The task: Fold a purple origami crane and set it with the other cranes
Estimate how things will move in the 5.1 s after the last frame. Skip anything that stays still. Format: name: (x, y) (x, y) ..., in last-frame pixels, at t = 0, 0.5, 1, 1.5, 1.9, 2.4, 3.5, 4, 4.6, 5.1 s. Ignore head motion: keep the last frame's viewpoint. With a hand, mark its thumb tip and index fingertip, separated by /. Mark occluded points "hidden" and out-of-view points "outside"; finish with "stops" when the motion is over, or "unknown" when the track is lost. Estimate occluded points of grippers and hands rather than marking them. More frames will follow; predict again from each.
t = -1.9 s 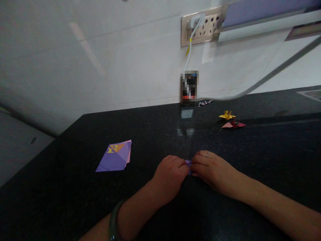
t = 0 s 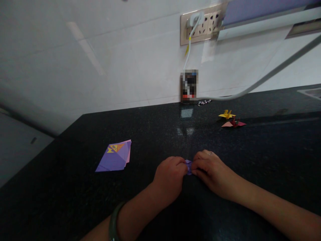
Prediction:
left hand: (185, 170)/(189, 172) (184, 168)/(186, 172) (183, 167)/(183, 170) (185, 170)/(185, 171) (185, 173)/(187, 172) (186, 174)/(188, 174) (186, 177)/(187, 176) (185, 175)/(188, 177) stops

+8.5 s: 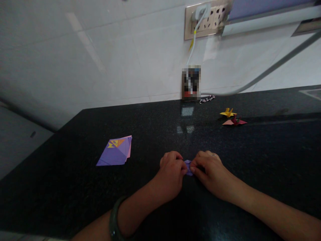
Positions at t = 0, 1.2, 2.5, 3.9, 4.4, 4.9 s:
partly folded purple origami crane: (189, 168) (191, 168) (191, 165) (197, 175) (195, 170) (198, 160)
left hand: (184, 170)/(187, 172) (187, 182)/(191, 168) (184, 172)/(188, 168) (197, 175)/(195, 174) (193, 168)/(188, 157) (198, 170)/(193, 168)
right hand: (193, 167)/(192, 172) (198, 167)/(194, 171) (203, 168)/(198, 171) (201, 172)/(198, 174) (211, 171)/(203, 163) (197, 168)/(198, 169)

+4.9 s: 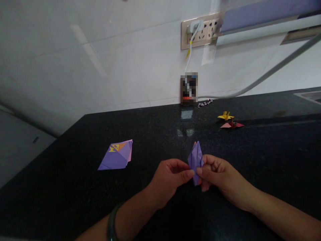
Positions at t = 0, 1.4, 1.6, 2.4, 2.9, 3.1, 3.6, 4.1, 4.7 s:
partly folded purple origami crane: (196, 162) (191, 169) (191, 169) (190, 169) (190, 171) (188, 171) (192, 167) (194, 165) (194, 164)
left hand: (195, 172)/(191, 170) (192, 168)/(193, 177) (193, 168)/(195, 178) (195, 174)/(197, 178) (196, 175)/(197, 179) (198, 184)/(196, 183) (196, 175)/(196, 178) (195, 171)/(193, 179) (195, 171)/(194, 179)
right hand: (195, 169)/(196, 171) (202, 176)/(195, 178) (201, 175)/(195, 177) (201, 175)/(194, 177) (202, 175)/(194, 178) (202, 177)/(194, 178) (202, 172)/(197, 164) (198, 173)/(198, 164) (196, 171)/(199, 176)

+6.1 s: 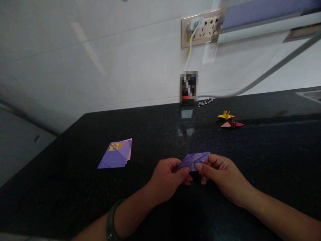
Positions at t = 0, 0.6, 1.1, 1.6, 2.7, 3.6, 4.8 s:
partly folded purple origami crane: (194, 161) (194, 163) (191, 170) (193, 175) (192, 173) (194, 174) (196, 179)
left hand: (192, 170)/(191, 173) (192, 170)/(192, 174) (190, 167)/(191, 173) (192, 170)/(193, 177) (189, 165)/(191, 163) (193, 174)/(192, 173) (195, 176)/(200, 177)
right hand: (195, 165)/(200, 171) (201, 159)/(203, 173) (196, 167)/(200, 176) (193, 170)/(195, 175) (203, 180)/(192, 170) (197, 173)/(196, 175) (206, 181)/(196, 181)

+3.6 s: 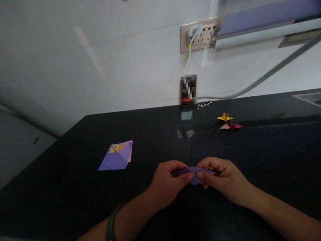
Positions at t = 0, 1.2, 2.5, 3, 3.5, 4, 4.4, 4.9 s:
left hand: (193, 175)/(192, 174) (195, 177)/(199, 178) (195, 179)/(196, 176) (195, 179)/(196, 179) (194, 175)/(198, 178) (192, 174)/(191, 177) (188, 167)/(186, 171) (192, 170)/(184, 154)
right hand: (197, 174)/(196, 176) (206, 182)/(196, 181) (200, 179)/(197, 179) (200, 180)/(199, 182) (199, 178)/(199, 182) (198, 177)/(199, 182) (202, 169)/(193, 170) (197, 174)/(198, 180)

